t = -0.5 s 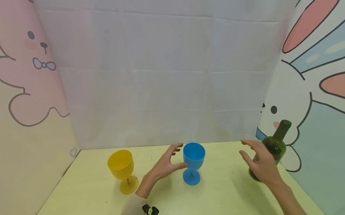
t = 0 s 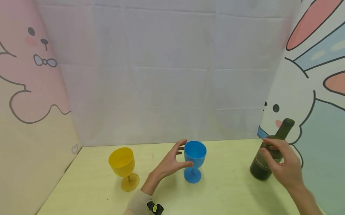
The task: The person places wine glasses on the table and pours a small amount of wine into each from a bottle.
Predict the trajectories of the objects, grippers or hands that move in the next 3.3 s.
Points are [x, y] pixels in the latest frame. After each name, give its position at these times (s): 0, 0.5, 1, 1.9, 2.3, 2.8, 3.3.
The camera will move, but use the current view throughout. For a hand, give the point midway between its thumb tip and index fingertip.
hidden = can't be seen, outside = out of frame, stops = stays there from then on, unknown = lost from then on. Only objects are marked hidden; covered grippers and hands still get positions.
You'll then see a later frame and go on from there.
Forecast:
right hand: [263, 145] [276, 145] [287, 143] [279, 143] [276, 141] [274, 142] [273, 140]

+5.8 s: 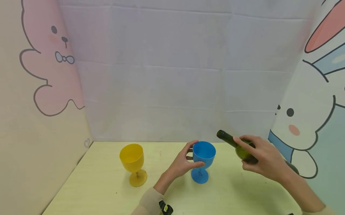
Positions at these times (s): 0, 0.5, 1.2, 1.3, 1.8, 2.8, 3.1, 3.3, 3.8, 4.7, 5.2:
right hand: [238, 149] [235, 153] stops

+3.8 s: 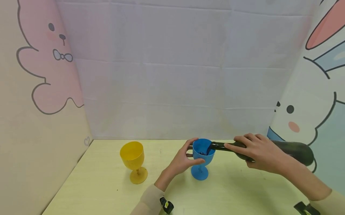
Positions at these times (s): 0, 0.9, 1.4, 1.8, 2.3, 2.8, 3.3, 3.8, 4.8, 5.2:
green glass wine bottle: [261, 150] [262, 150] [261, 150] [261, 150] [262, 150] [261, 150] [260, 149] [258, 153] [252, 157] [249, 155]

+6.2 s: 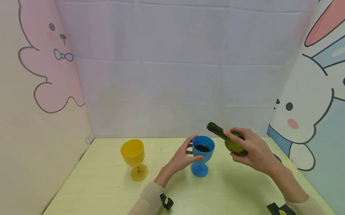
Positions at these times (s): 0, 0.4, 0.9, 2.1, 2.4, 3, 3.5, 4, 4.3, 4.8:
green glass wine bottle: [243, 146] [241, 143] [234, 139] [210, 132] [205, 131] [193, 133] [183, 131] [176, 132] [174, 133] [173, 134]
left hand: [199, 146] [193, 138] [184, 131] [128, 138] [129, 143] [131, 147] stops
right hand: [226, 143] [223, 140] [217, 137] [193, 132] [187, 132] [175, 135] [165, 136] [158, 137] [156, 140] [155, 144]

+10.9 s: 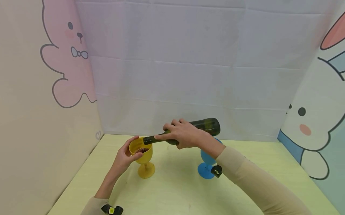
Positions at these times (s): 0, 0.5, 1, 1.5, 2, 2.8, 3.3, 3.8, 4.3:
green glass wine bottle: [183, 133] [185, 132] [188, 130] [196, 126] [208, 122] [235, 128] [251, 135] [265, 142] [271, 148]
right hand: [165, 143] [168, 142] [171, 139] [179, 130] [193, 124] [226, 122] [245, 128] [263, 134] [273, 138]

